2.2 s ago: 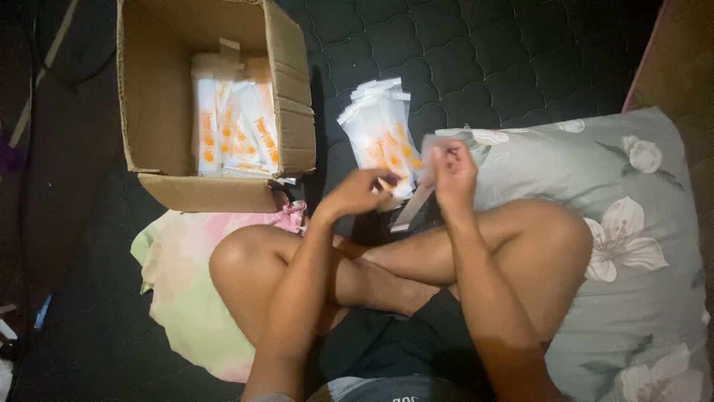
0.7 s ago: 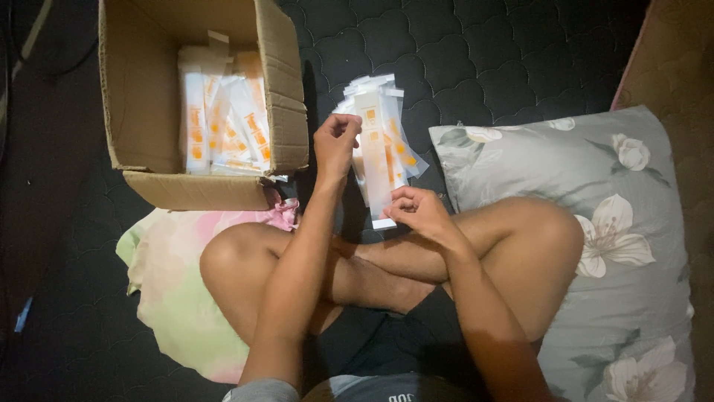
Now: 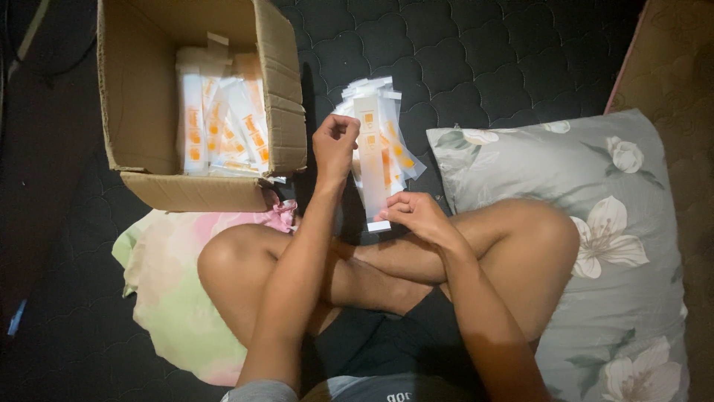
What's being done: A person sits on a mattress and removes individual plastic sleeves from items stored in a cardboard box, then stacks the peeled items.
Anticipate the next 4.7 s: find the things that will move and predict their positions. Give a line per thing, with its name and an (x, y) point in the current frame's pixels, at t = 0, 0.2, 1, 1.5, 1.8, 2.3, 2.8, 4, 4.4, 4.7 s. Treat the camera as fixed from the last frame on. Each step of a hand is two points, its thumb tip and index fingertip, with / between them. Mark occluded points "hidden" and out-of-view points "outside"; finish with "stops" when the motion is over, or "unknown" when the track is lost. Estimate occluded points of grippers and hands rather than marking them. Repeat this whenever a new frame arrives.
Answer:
clear plastic sleeve with orange print: (371, 164) (371, 164) (406, 186) (406, 174) (387, 168) (362, 146) (366, 150) (368, 159) (372, 161) (366, 167)
left hand: (357, 123)/(357, 124) (357, 124)/(357, 124) (393, 205)/(388, 204) (400, 162)/(401, 158) (375, 134)/(375, 134) (348, 119)/(348, 120) (352, 121)/(352, 120) (349, 132)/(350, 133) (352, 135)/(344, 135) (354, 138)/(352, 148)
right hand: (384, 213)/(381, 206) (381, 215)/(379, 207) (425, 168)/(426, 166) (419, 158)/(414, 152) (393, 174)/(390, 169) (385, 200)/(379, 203) (384, 206)/(377, 208) (379, 205)/(378, 199) (378, 212)/(385, 198) (375, 200)/(376, 189)

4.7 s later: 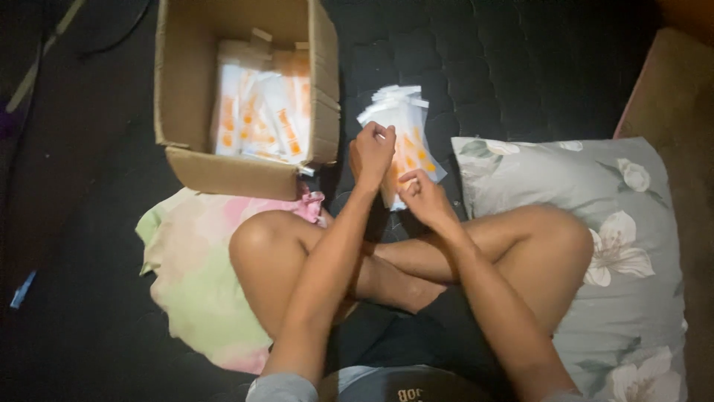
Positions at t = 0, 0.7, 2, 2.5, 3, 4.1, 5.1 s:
clear plastic sleeve with orange print: hidden hidden (291, 35) (417, 148) (421, 171) (414, 127) (412, 127)
left hand: (389, 129)/(385, 139) (292, 118)/(288, 116) (296, 86)/(299, 78) (398, 139)/(395, 138) (399, 156)/(400, 155) (361, 122)/(360, 118) (359, 121)/(360, 117)
right hand: (401, 191)/(402, 181) (272, 98)/(267, 90) (301, 48)/(300, 56) (436, 156)/(436, 166) (409, 162)/(406, 159) (472, 132)/(473, 126) (471, 132)/(469, 128)

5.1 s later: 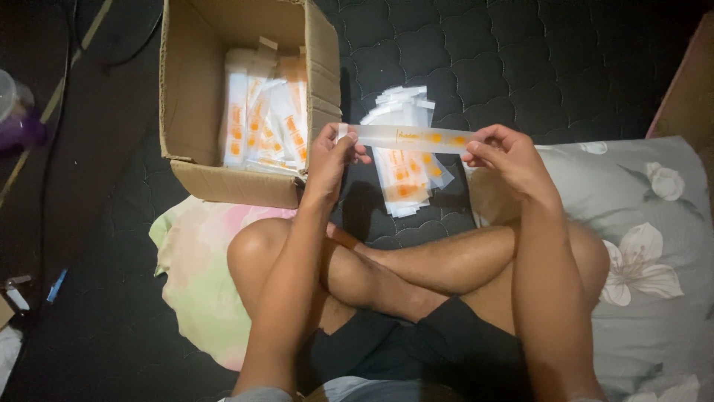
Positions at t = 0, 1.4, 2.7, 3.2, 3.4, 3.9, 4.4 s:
clear plastic sleeve with orange print: (408, 138) (452, 171) (404, 177) stops
left hand: (354, 134)/(356, 130) (416, 206)/(421, 197) (397, 118)/(396, 115) stops
right hand: (470, 143)/(469, 138) (477, 128)/(479, 119) (405, 216)/(401, 207) (402, 219)/(397, 213) (401, 218)/(396, 213) (401, 219)/(395, 213) (401, 218)/(398, 203)

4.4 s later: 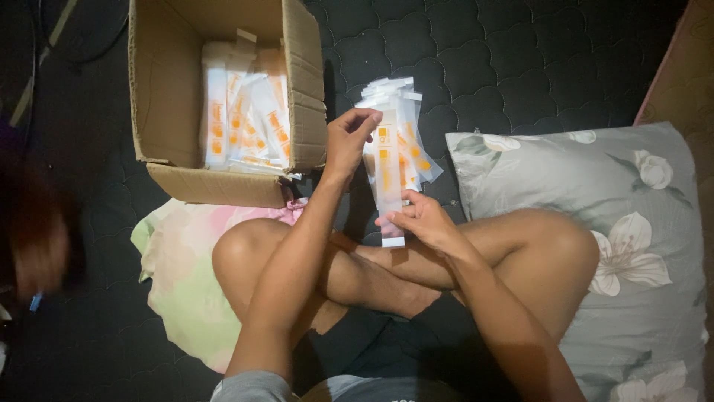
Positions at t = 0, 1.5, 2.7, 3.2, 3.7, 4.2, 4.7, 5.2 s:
clear plastic sleeve with orange print: (388, 178) (455, 175) (419, 137) (419, 138) (420, 137) (436, 151) (408, 175) (389, 163)
left hand: (382, 114)/(381, 113) (401, 172)/(399, 162) (345, 135)/(346, 131) (344, 135)/(347, 130) (345, 134)/(347, 131) (390, 194)/(396, 192) (410, 157)/(410, 152) (377, 115)/(378, 113)
right hand: (388, 215)/(385, 200) (408, 162)/(414, 157) (467, 139)/(468, 138) (464, 141)/(465, 139) (463, 143)/(467, 140) (474, 135)/(477, 127) (413, 159)/(417, 150) (398, 198)/(399, 182)

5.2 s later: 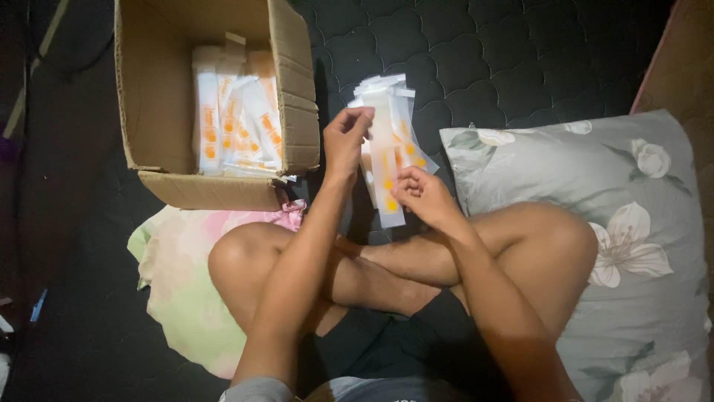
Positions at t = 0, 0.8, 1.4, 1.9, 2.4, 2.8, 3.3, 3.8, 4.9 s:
clear plastic sleeve with orange print: (385, 160) (385, 162) (383, 161) (382, 157) (414, 153) (424, 170) (413, 183) (398, 170) (387, 169)
left hand: (371, 113)/(372, 110) (374, 113)/(373, 109) (371, 114)/(371, 108) (366, 114)/(366, 109) (391, 153)/(398, 141) (405, 187)/(407, 180) (409, 149)/(407, 144) (384, 118)/(380, 119) (375, 119)/(375, 118)
right hand: (396, 195)/(396, 179) (393, 216)/(393, 210) (393, 225)/(393, 219) (398, 219)/(399, 210) (433, 156)/(437, 154) (442, 151)/(438, 155) (424, 153)/(409, 153) (401, 177)/(394, 181) (399, 214)/(391, 219)

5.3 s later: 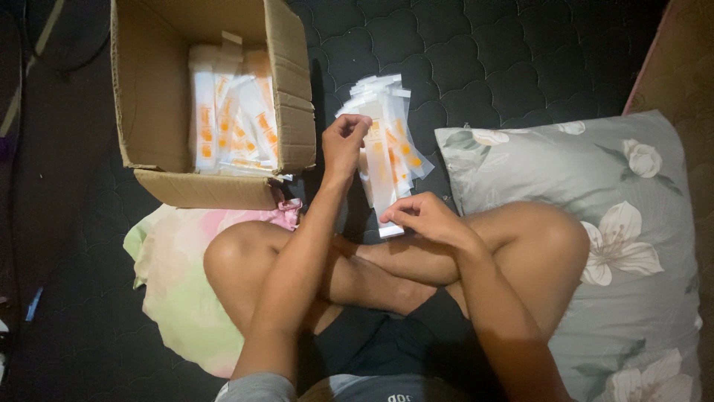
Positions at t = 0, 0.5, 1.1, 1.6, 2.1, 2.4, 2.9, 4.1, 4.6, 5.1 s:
clear plastic sleeve with orange print: (379, 170) (378, 149) (432, 164) (434, 155) (408, 142) (405, 140) (410, 138) (411, 136) (429, 159) (395, 173)
left hand: (368, 121)/(368, 120) (339, 112)/(339, 111) (408, 170)/(408, 165) (374, 148)/(379, 144) (338, 135)/(342, 132) (337, 134)/(339, 131) (340, 136)/(343, 132) (339, 134)/(342, 130) (374, 198)/(377, 194) (393, 149)/(393, 153)
right hand: (388, 214)/(380, 219) (405, 196)/(404, 190) (408, 156)/(408, 159) (427, 146)/(427, 148) (448, 138)/(454, 143) (448, 140)/(452, 140) (454, 136)/(458, 135) (452, 136)/(457, 136) (461, 128)/(465, 125) (393, 165)/(403, 152)

